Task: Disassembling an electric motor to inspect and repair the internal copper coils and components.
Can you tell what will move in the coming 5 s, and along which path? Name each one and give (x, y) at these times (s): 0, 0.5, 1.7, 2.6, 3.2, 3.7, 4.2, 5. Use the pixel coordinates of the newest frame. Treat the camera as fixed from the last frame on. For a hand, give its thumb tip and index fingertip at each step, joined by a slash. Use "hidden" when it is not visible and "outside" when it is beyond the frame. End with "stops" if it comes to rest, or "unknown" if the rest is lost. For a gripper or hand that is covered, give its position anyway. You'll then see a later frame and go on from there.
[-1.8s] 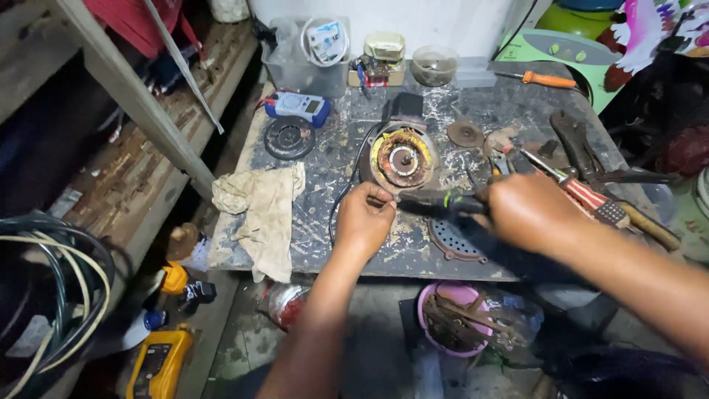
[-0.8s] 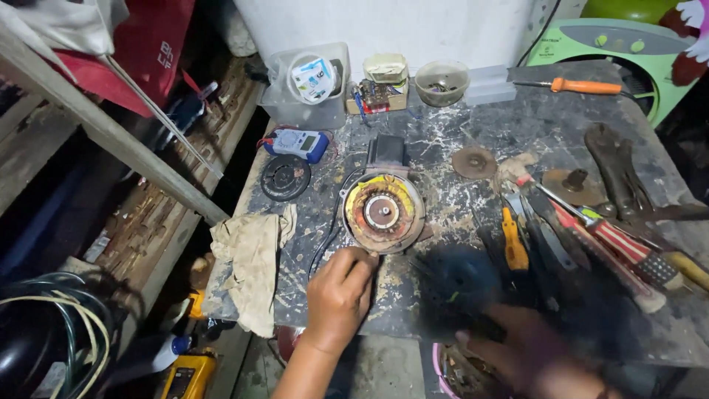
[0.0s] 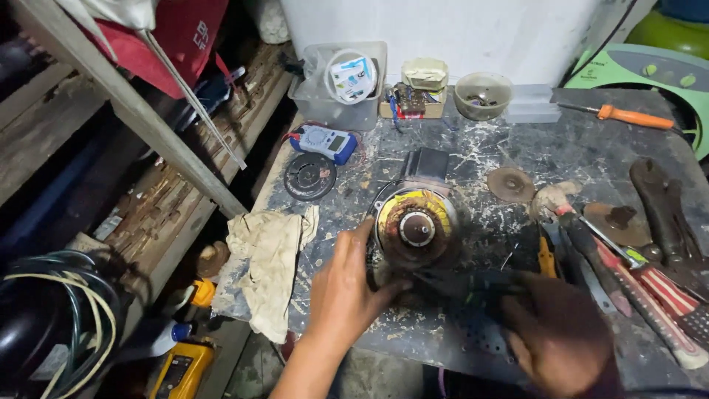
green and black combination pliers: (468, 290) (461, 271) (523, 302) (626, 275) (616, 288) stops
yellow-handled needle-nose pliers: (546, 257) (546, 257) (546, 257) (546, 257) (546, 257) (561, 266) (566, 276) (482, 311)
left hand: (402, 286)/(370, 218) (409, 282)/(370, 226) (391, 267)/(371, 224) (399, 273)/(372, 224) (399, 273)/(370, 223) (397, 273)/(368, 222) (394, 275)/(363, 223) (403, 290)/(368, 222)
right hand: (507, 336)/(507, 303) (505, 290)/(499, 271) (536, 340)/(544, 326) (621, 318)/(649, 316) (588, 303)/(602, 298) (553, 279)/(580, 270) (567, 296)/(591, 278) (506, 336)/(499, 302)

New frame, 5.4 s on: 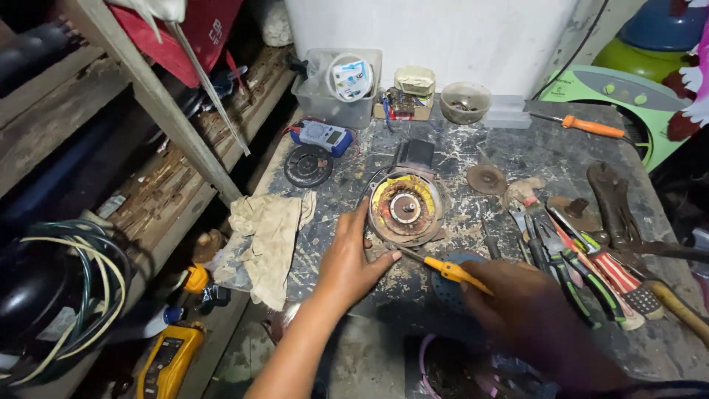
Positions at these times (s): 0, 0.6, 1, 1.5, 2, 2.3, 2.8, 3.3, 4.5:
yellow-handled needle-nose pliers: (452, 272) (444, 265) (430, 264) (442, 263) (454, 263) (454, 278) (444, 280) (458, 254) (497, 241)
left hand: (396, 255)/(364, 200) (396, 253)/(363, 197) (401, 257)/(369, 179) (404, 260)/(373, 180) (406, 263)/(373, 179) (404, 265)/(373, 180) (396, 261)/(369, 179) (396, 250)/(369, 190) (390, 246)/(371, 193)
right hand: (472, 296)/(462, 270) (468, 288)/(469, 271) (437, 274)/(455, 277) (421, 258)/(423, 261) (463, 280)/(459, 265) (463, 298)/(462, 278) (447, 296)/(445, 269) (465, 274)/(466, 251) (500, 264)/(506, 238)

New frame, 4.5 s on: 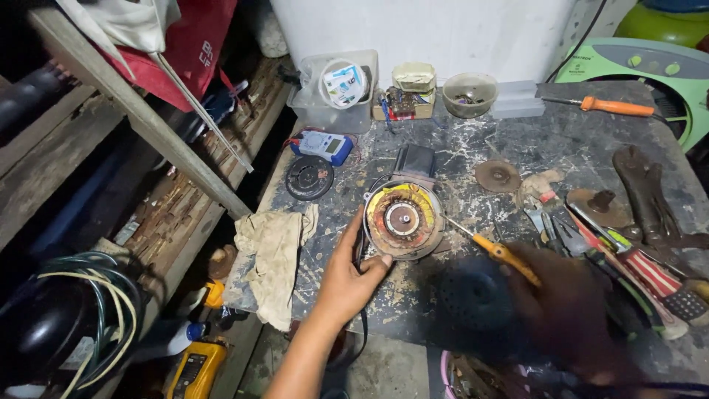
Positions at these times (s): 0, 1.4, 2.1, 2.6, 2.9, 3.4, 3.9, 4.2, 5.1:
yellow-handled needle-nose pliers: (501, 253) (545, 244) (539, 260) (544, 261) (542, 261) (519, 262) (527, 264) (522, 262) (520, 259)
left hand: (385, 263)/(363, 209) (384, 259)/(362, 220) (383, 257)/(362, 223) (391, 257)/(378, 258) (390, 255)/(376, 256) (386, 252)/(376, 257) (356, 253)/(345, 248) (374, 267)/(371, 266) (382, 261)/(373, 270)
right hand: (505, 278)/(511, 249) (561, 261)/(558, 241) (550, 280)/(554, 247) (560, 280)/(558, 249) (558, 279)/(557, 248) (536, 288)/(541, 254) (544, 292)/(546, 261) (536, 289)/(538, 260) (526, 285)/(530, 254)

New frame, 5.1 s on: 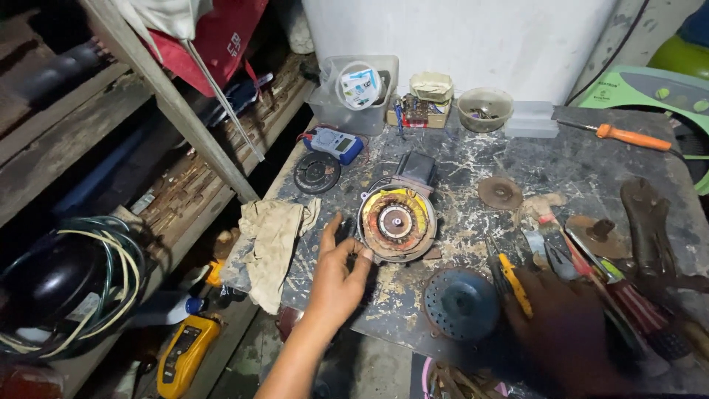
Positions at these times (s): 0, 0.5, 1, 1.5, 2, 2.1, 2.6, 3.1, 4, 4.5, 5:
yellow-handled needle-nose pliers: (512, 277) (503, 269) (509, 265) (517, 275) (517, 275) (517, 275) (517, 275) (517, 275) (517, 261) (518, 253) (537, 267)
round plastic tub of screws: (484, 110) (484, 110) (484, 110) (486, 105) (484, 112) (497, 115) (569, 216) (589, 206) (469, 181) (469, 187) (469, 187)
blue perforated motor end cover: (461, 304) (461, 304) (461, 304) (461, 304) (461, 304) (461, 304) (461, 304) (461, 307) (457, 308) (442, 301) (445, 301)
left hand: (373, 259)/(364, 266) (374, 261)/(363, 267) (376, 259)/(366, 265) (370, 265)/(361, 270) (371, 259)/(361, 264) (373, 259)/(360, 266) (395, 280)/(383, 271) (483, 358)/(453, 271) (485, 355)/(449, 268) (458, 349)/(434, 268) (460, 350)/(438, 267)
right hand: (512, 302)/(520, 272) (508, 294)/(516, 269) (512, 274)/(514, 252) (495, 135)/(498, 106) (498, 135)/(499, 130) (513, 139)/(513, 134) (583, 260)/(595, 245) (600, 252)/(608, 236) (487, 215)/(487, 197) (516, 281)/(528, 270) (564, 283)/(575, 274)

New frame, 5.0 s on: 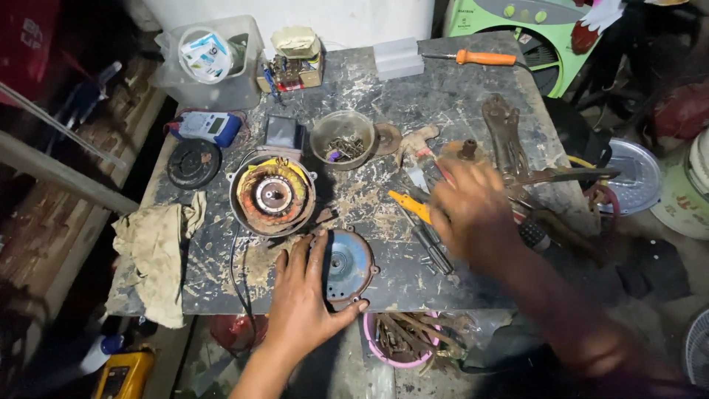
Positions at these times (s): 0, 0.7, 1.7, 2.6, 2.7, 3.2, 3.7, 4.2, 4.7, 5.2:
left hand: (363, 305)/(323, 233) (317, 287)/(297, 255) (263, 257)/(262, 259) (257, 259)/(256, 257) (255, 261)/(256, 256) (254, 259)/(257, 253) (253, 263)/(246, 251) stops
right hand: (434, 213)/(440, 202) (436, 279)/(431, 268) (267, 248)/(269, 240) (262, 251)/(264, 247) (264, 252)/(264, 248) (257, 259)/(263, 256) (262, 261)/(255, 255) (259, 253)/(263, 256) (255, 253)/(263, 254) (385, 238)/(386, 231)

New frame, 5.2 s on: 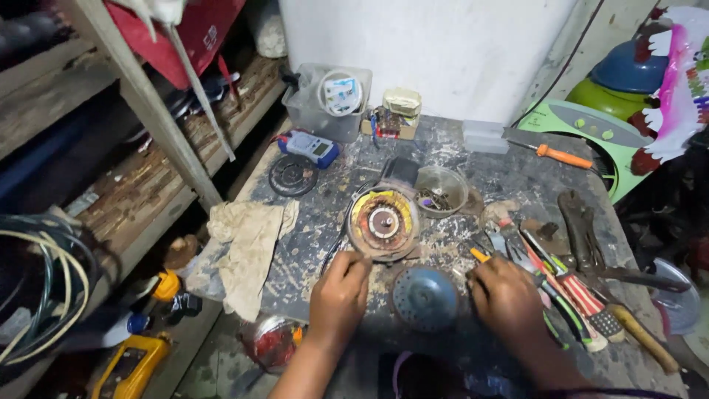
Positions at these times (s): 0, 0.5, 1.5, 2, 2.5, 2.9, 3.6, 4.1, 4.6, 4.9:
green and black combination pliers: (543, 290) (543, 290) (543, 290) (543, 290) (540, 280) (550, 265) (428, 269) (418, 262) stops
left hand: (366, 270)/(368, 263) (365, 271)/(370, 255) (359, 264)/(361, 248) (352, 268)/(357, 245) (364, 264)/(364, 251) (366, 288)/(365, 282) (410, 297)/(408, 274) (391, 274)/(397, 275) stops
right hand: (471, 284)/(473, 279) (469, 288)/(469, 269) (560, 289)/(559, 278) (585, 300)/(588, 292) (558, 297)/(568, 283) (573, 298)/(573, 293) (459, 294)/(464, 280) (452, 280)/(444, 262) (451, 276)/(447, 261) (457, 278)/(445, 258)

